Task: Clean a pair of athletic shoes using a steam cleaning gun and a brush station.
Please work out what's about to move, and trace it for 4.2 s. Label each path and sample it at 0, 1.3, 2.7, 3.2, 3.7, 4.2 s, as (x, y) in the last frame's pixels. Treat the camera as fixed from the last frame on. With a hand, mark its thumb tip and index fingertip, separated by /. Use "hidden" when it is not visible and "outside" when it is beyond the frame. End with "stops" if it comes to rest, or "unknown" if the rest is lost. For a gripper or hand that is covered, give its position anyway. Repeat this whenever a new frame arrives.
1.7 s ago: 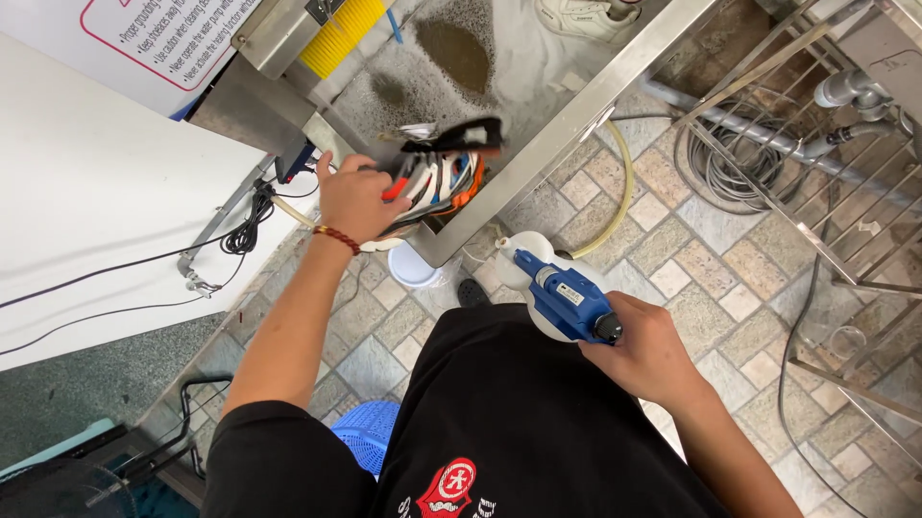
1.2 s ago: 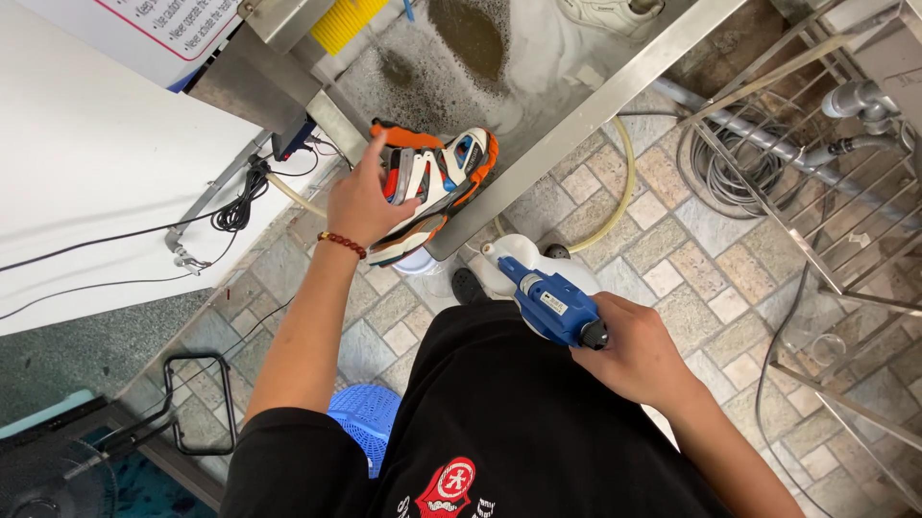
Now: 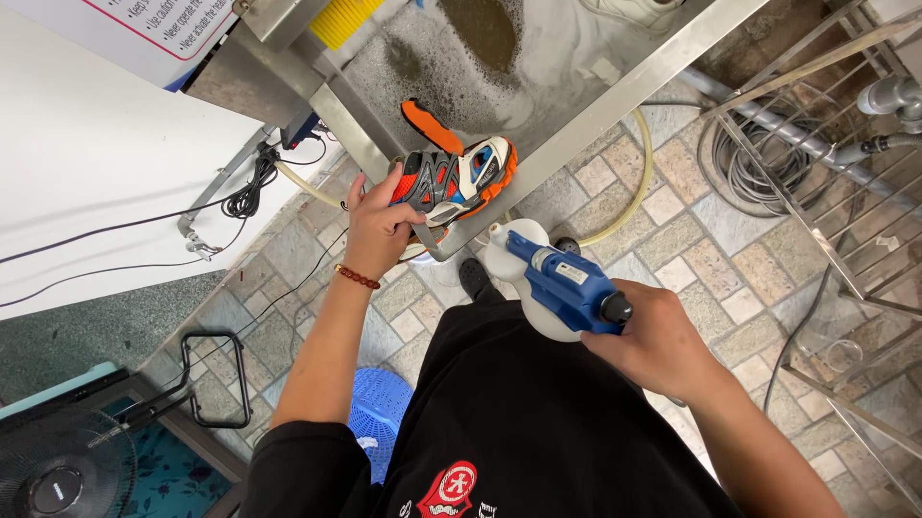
blue cleaning spray gun with white tank: (565, 286) (549, 289) (577, 266) stops
left hand: (409, 220)/(417, 222) (415, 223)/(423, 225) (438, 231)/(441, 222) (432, 230)/(444, 223) stops
right hand: (589, 339)/(593, 306) (577, 342)/(604, 319) (605, 319)/(620, 296) (608, 322)/(624, 303) (607, 324)/(625, 315) (604, 326)/(621, 315)

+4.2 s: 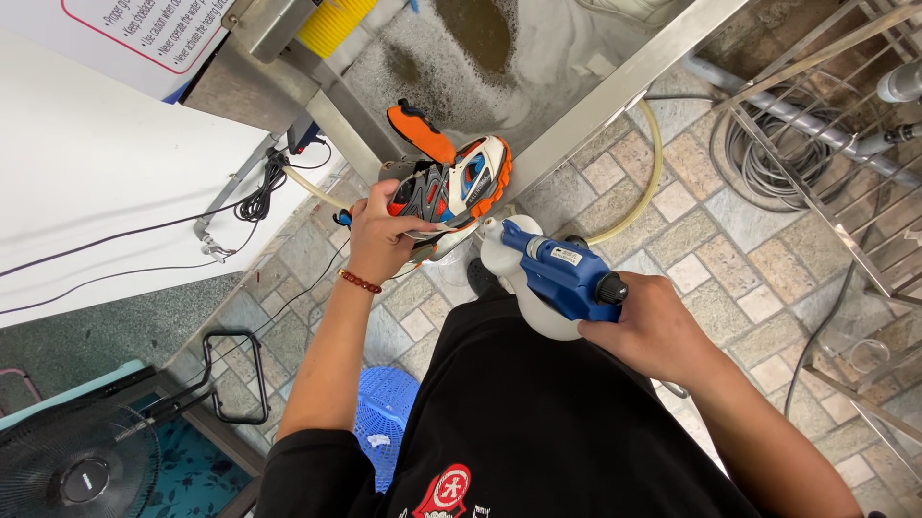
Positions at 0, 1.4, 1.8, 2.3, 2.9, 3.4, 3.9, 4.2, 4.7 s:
orange, white and grey sneaker: (439, 196) (438, 196) (439, 196) (437, 198) (437, 197) (435, 204) (437, 210) stops
blue cleaning spray gun with white tank: (562, 273) (554, 287) (553, 289) (550, 293) (552, 292) (573, 278) (580, 283) (579, 282) (572, 284)
left hand: (419, 234)/(430, 227) (421, 236)/(439, 233) (422, 237)/(441, 233) (424, 235)/(440, 234) (425, 236)/(440, 232) (440, 203)/(411, 173) (434, 195)/(440, 172) (425, 207)/(457, 179) (429, 216)/(464, 204)
right hand: (585, 329)/(603, 317) (589, 337)/(609, 319) (586, 341)/(598, 316) (583, 342)/(598, 319) (581, 343)/(600, 322) (596, 332)/(608, 306) stops

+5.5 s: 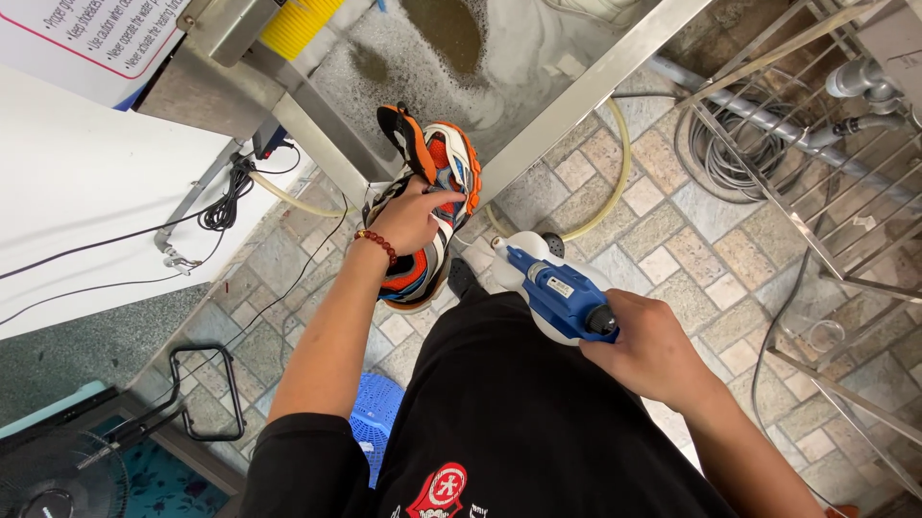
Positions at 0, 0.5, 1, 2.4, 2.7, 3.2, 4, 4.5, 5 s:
blue cleaning spray gun with white tank: (559, 296) (580, 320) (586, 330) (591, 331) (590, 334) (587, 332) (581, 326) (594, 302) (586, 288)
left hand: (429, 222)/(461, 200) (428, 221)/(459, 200) (432, 223)/(458, 196) (437, 225)/(461, 192) (438, 226)/(463, 192) (437, 226)/(460, 186) (436, 224)/(457, 180) (444, 225)/(457, 190) (442, 196)/(430, 184)
right hand: (589, 346)/(609, 331) (606, 375)/(618, 344) (616, 384)/(625, 351) (618, 383)/(640, 355) (620, 386)/(640, 362) (618, 383)/(639, 362) (613, 379)/(629, 353) (617, 359)/(628, 325) (609, 339)/(622, 316)

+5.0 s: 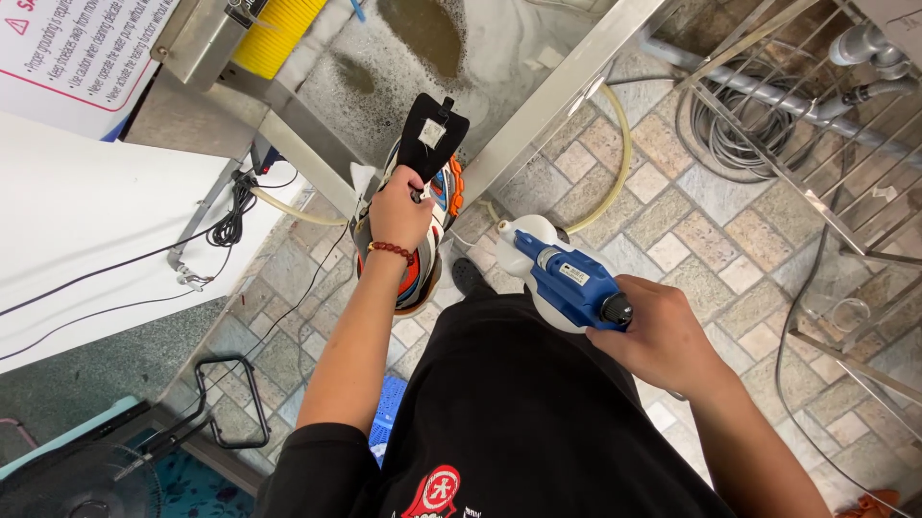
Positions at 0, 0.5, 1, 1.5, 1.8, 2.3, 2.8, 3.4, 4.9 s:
blue cleaning spray gun with white tank: (569, 283) (570, 275) (567, 260) (572, 264) (558, 264) (558, 272) (559, 281) (564, 282) (573, 287)
left hand: (430, 198)/(417, 187) (424, 203)/(432, 184) (431, 208)/(441, 186) (436, 196)/(424, 201) (432, 199)/(423, 201) (431, 197)/(422, 202) (432, 199)/(421, 200) (437, 202)/(427, 202) (418, 190)/(399, 202)
right hand: (594, 334)/(607, 310) (598, 327)/(611, 307) (591, 311)/(606, 291) (594, 314)/(605, 294) (587, 310)/(597, 293) (589, 322)/(603, 308) (591, 330)/(615, 319) (591, 333)/(608, 318) (596, 341)/(611, 315)

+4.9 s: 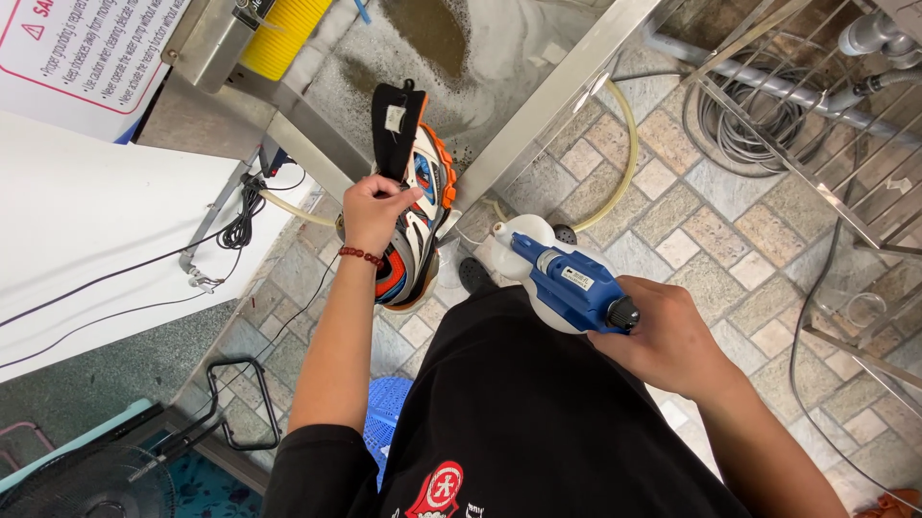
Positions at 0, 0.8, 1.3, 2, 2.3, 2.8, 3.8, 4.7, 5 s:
left hand: (418, 191)/(399, 203) (421, 200)/(403, 185) (423, 197)/(405, 184) (423, 197)/(403, 187) (425, 197)/(404, 187) (425, 197)/(405, 189) (422, 200)/(408, 187) (442, 205)/(441, 190) (453, 207)/(437, 193)

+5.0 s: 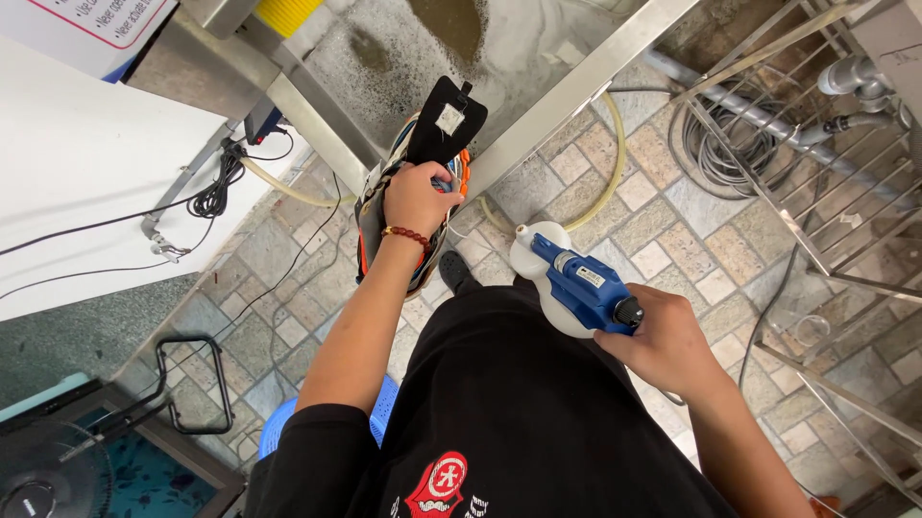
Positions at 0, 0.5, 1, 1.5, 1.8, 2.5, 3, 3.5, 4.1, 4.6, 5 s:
orange, white and grey sneaker: (411, 203) (415, 204) (405, 206) (412, 212) (421, 208) (442, 210) (439, 213) (423, 213) (415, 216) (413, 220) (449, 221)
blue cleaning spray gun with white tank: (582, 286) (588, 288) (585, 290) (581, 286) (582, 287) (571, 283) (561, 285) (566, 295) (583, 285) (584, 278) (587, 271)
left hand: (460, 199)/(445, 182) (428, 186)/(422, 167) (398, 173)/(389, 130) (390, 206)/(385, 175) (382, 179)/(390, 171) (390, 208)/(404, 200) (410, 213)/(408, 196) (401, 189)/(401, 183) (387, 213)/(376, 199) (387, 215)/(382, 206) (415, 182)/(413, 198)
right hand: (603, 338)/(608, 306) (603, 340)/(611, 308) (601, 342)/(607, 311) (597, 340)/(607, 309) (595, 338)/(608, 309) (579, 336)/(589, 307) (566, 338)/(575, 317) (573, 350)/(586, 325) (593, 337)/(599, 314) (599, 332)/(606, 304) (602, 325)/(615, 300)

